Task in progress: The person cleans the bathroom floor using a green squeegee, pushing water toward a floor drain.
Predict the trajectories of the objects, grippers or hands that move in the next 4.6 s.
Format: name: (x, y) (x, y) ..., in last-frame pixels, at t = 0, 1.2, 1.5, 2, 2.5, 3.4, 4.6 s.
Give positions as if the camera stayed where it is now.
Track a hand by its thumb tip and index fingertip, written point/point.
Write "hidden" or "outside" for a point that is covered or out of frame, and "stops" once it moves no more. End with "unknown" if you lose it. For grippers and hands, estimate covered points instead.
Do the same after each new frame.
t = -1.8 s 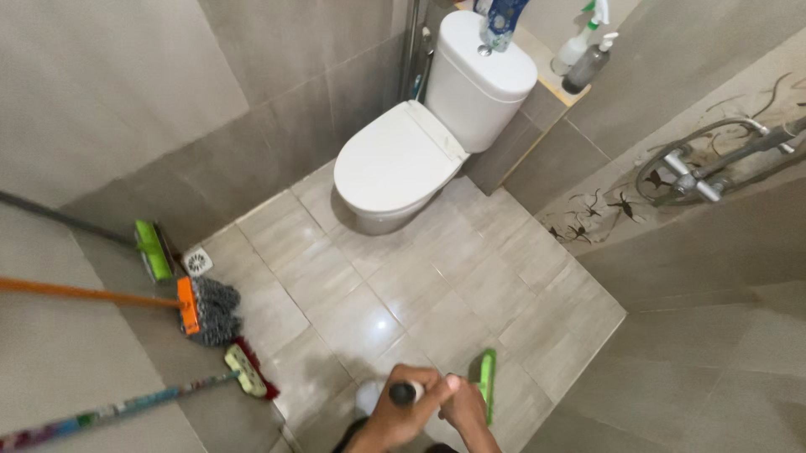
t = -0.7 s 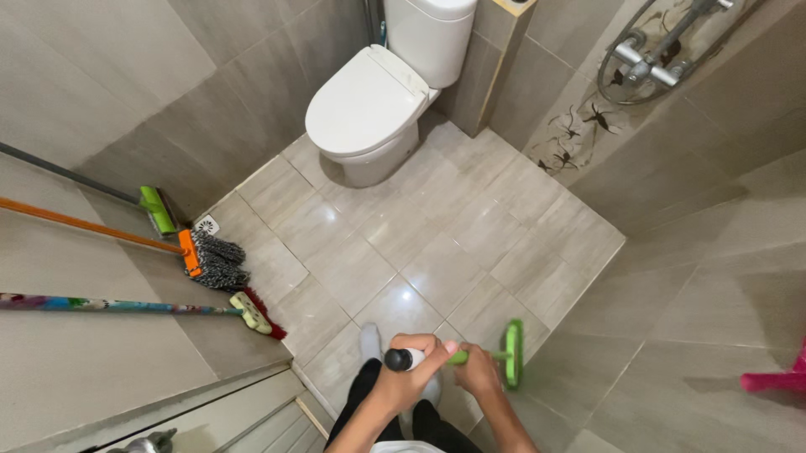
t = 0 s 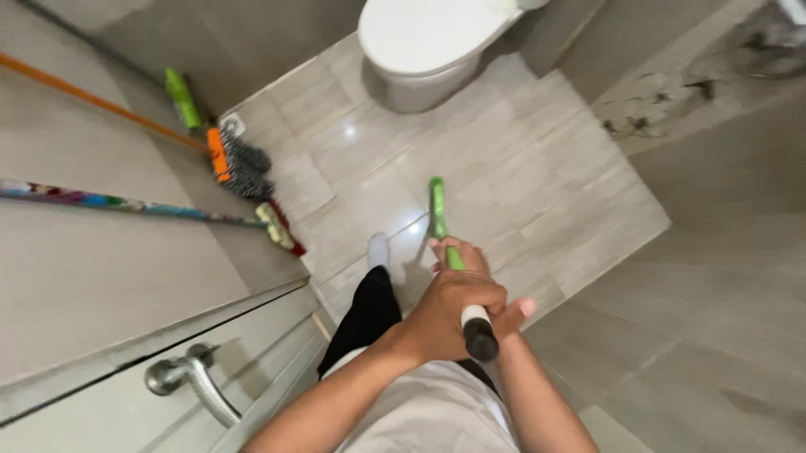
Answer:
green long-handled floor squeegee brush with black-and-white grip: (453, 258) (396, 142) (493, 177) (518, 187) (528, 191) (448, 143) (373, 60)
left hand: (523, 310)/(477, 329) (422, 135)/(379, 160) (517, 152)/(479, 177) (553, 145)/(517, 175) (562, 175)/(517, 204) (477, 112)/(477, 115) (376, 11)/(340, 42)
right hand: (432, 252)/(440, 267) (384, 159)/(393, 168) (468, 203)/(473, 193) (484, 207)/(493, 200) (483, 207)/(481, 204) (424, 176)/(432, 162) (365, 97)/(377, 109)

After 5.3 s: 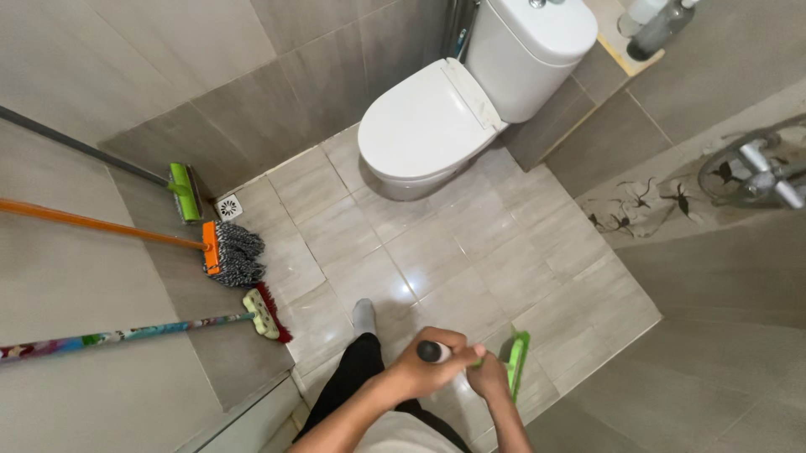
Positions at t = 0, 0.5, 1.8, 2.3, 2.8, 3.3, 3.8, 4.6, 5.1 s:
green long-handled floor squeegee brush with black-and-white grip: (479, 361) (411, 324) (457, 381) (509, 430) (447, 424) outside outside outside outside
left hand: (483, 351)/(455, 372) (448, 379)/(418, 385) (504, 445)/outside outside outside outside outside outside outside
right hand: (466, 353)/(471, 354) (395, 311)/(404, 318) (423, 363)/(432, 362) (481, 415)/(489, 403) (419, 389)/(432, 391) (415, 443)/(426, 452) outside/(405, 443) outside (402, 451)/(410, 429)

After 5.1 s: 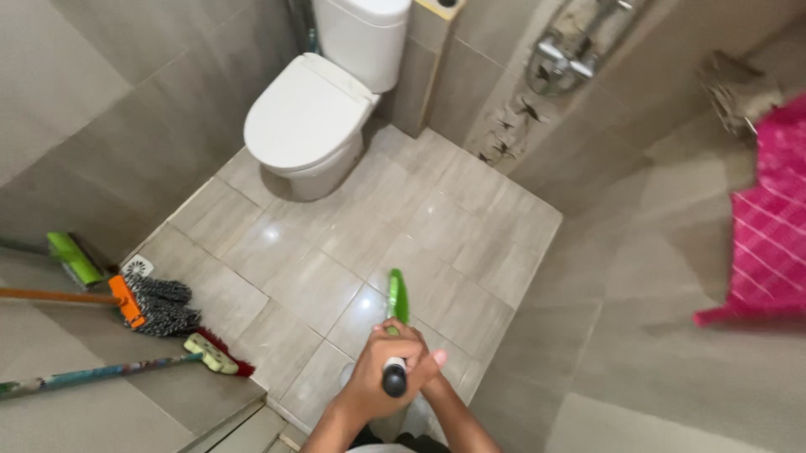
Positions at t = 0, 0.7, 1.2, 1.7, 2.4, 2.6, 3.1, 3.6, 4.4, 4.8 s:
green long-handled floor squeegee brush with black-and-white grip: (394, 330) (388, 270) (443, 237) (468, 189) (491, 197) (460, 188) (452, 196) (453, 173) (523, 145) (486, 161)
left hand: (439, 357)/(400, 376) (408, 287)/(366, 306) (452, 221)/(427, 242) (550, 180)/(524, 204) (509, 173)/(484, 195) (485, 165)/(464, 193) (471, 177)/(442, 198) (485, 142)/(459, 173) (528, 114)/(525, 144) (530, 131)/(524, 157)
right hand: (381, 348)/(382, 330) (378, 292)/(385, 279) (428, 258)/(432, 244) (436, 204)/(442, 195) (467, 214)/(468, 210) (432, 220)/(437, 220) (438, 223)/(439, 216) (437, 213)/(439, 214) (511, 171)/(508, 169) (459, 173)/(464, 186)

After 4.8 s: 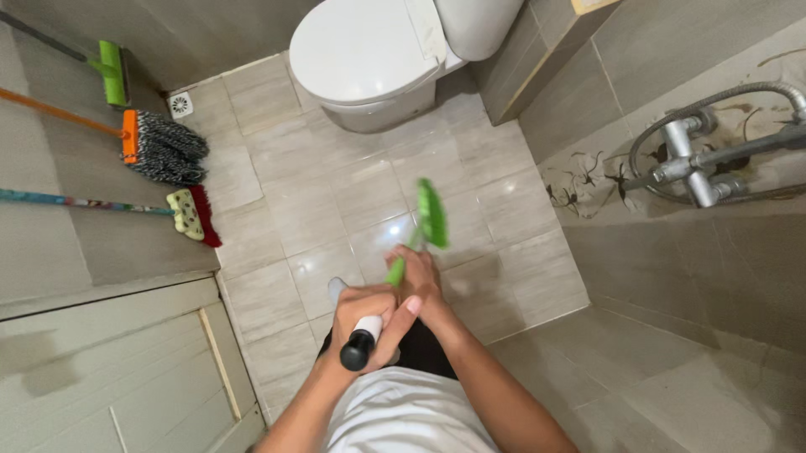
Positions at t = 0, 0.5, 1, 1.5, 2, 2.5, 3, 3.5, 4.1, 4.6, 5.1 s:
green long-handled floor squeegee brush with black-and-white grip: (397, 271) (435, 278) (458, 279) (342, 250) (395, 270) (429, 215) (428, 216) (445, 215) (343, 232) (299, 237) (194, 247)
left hand: (414, 302)/(380, 329) (441, 316)/(400, 338) (439, 283)/(424, 305) (323, 275)/(288, 304) (359, 287)/(336, 304) (402, 249)/(397, 247) (450, 230)/(416, 262) (436, 227)/(426, 254) (330, 257)/(299, 292) (242, 242)/(223, 265) (153, 316)/(110, 324)
right hand: (394, 246)/(394, 261) (426, 273)/(429, 265) (453, 276)/(463, 272) (338, 257)/(349, 250) (405, 279)/(411, 264) (437, 220)/(436, 207) (411, 227)/(423, 228) (438, 214)/(447, 215) (344, 230)/(358, 233) (313, 242)/(331, 241) (212, 232)/(233, 254)

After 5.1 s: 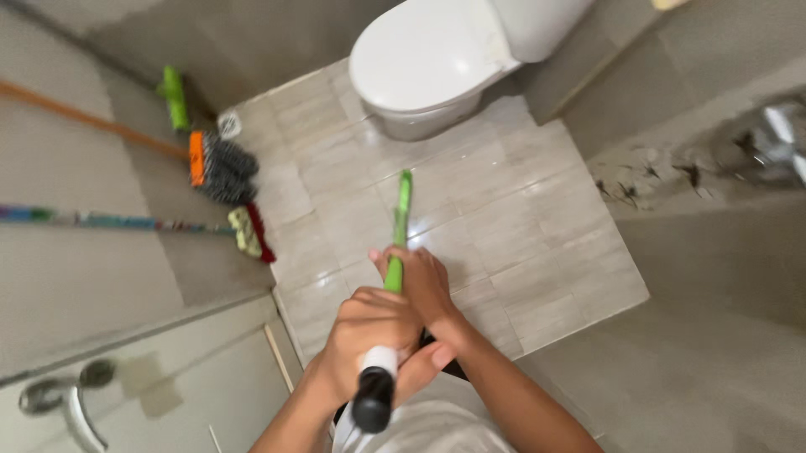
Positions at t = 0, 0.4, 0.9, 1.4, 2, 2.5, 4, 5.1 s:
green long-handled floor squeegee brush with black-and-white grip: (394, 272) (481, 349) (449, 316) (339, 222) (354, 217) (258, 173) (279, 106) (272, 199)
left hand: (442, 346)/(389, 356) (493, 367)/(455, 382) (483, 354)/(449, 376) (378, 272)/(344, 290) (321, 206)/(300, 231) (265, 180)/(242, 210) (212, 51)/(192, 81) (195, 162)/(172, 177)
right hand: (373, 256)/(388, 276) (465, 344)/(470, 337) (426, 318)/(432, 307) (331, 212)/(341, 218) (364, 232)/(374, 228) (266, 179)/(284, 188) (301, 141)/(313, 143) (299, 219)/(309, 216)

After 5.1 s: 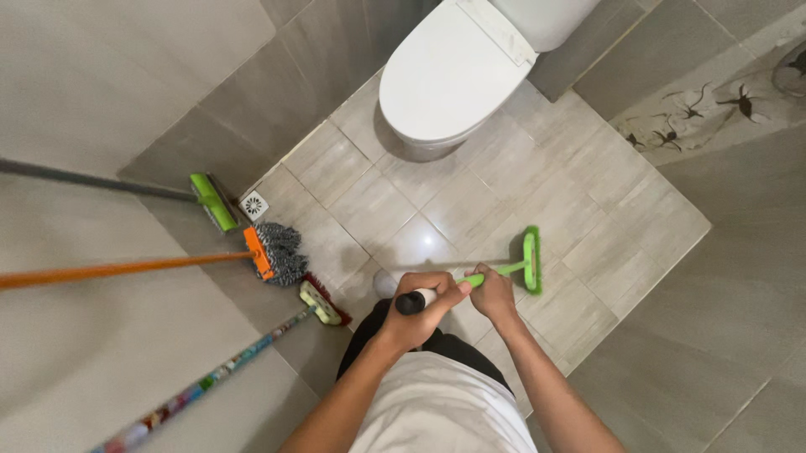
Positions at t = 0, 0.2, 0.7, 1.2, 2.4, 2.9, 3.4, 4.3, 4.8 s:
green long-handled floor squeegee brush with black-and-white grip: (474, 281) (465, 290) (447, 318) (464, 288) (329, 136) (299, 145) (292, 196) (450, 306) (478, 353)
left hand: (466, 289)/(438, 308) (458, 296)/(446, 315) (532, 379)/(492, 410) (466, 316)/(431, 345) (326, 132)/(317, 172) (300, 117)/(296, 150) (262, 198)/(252, 241) (477, 352)/(440, 388) (544, 423)/(519, 451)
right hand: (464, 281)/(470, 275) (458, 290)/(459, 281) (420, 298)/(432, 305) (449, 283)/(451, 272) (322, 148)/(339, 152) (299, 164)/(308, 169) (303, 191)/(314, 195) (434, 290)/(442, 292) (459, 331)/(462, 316)

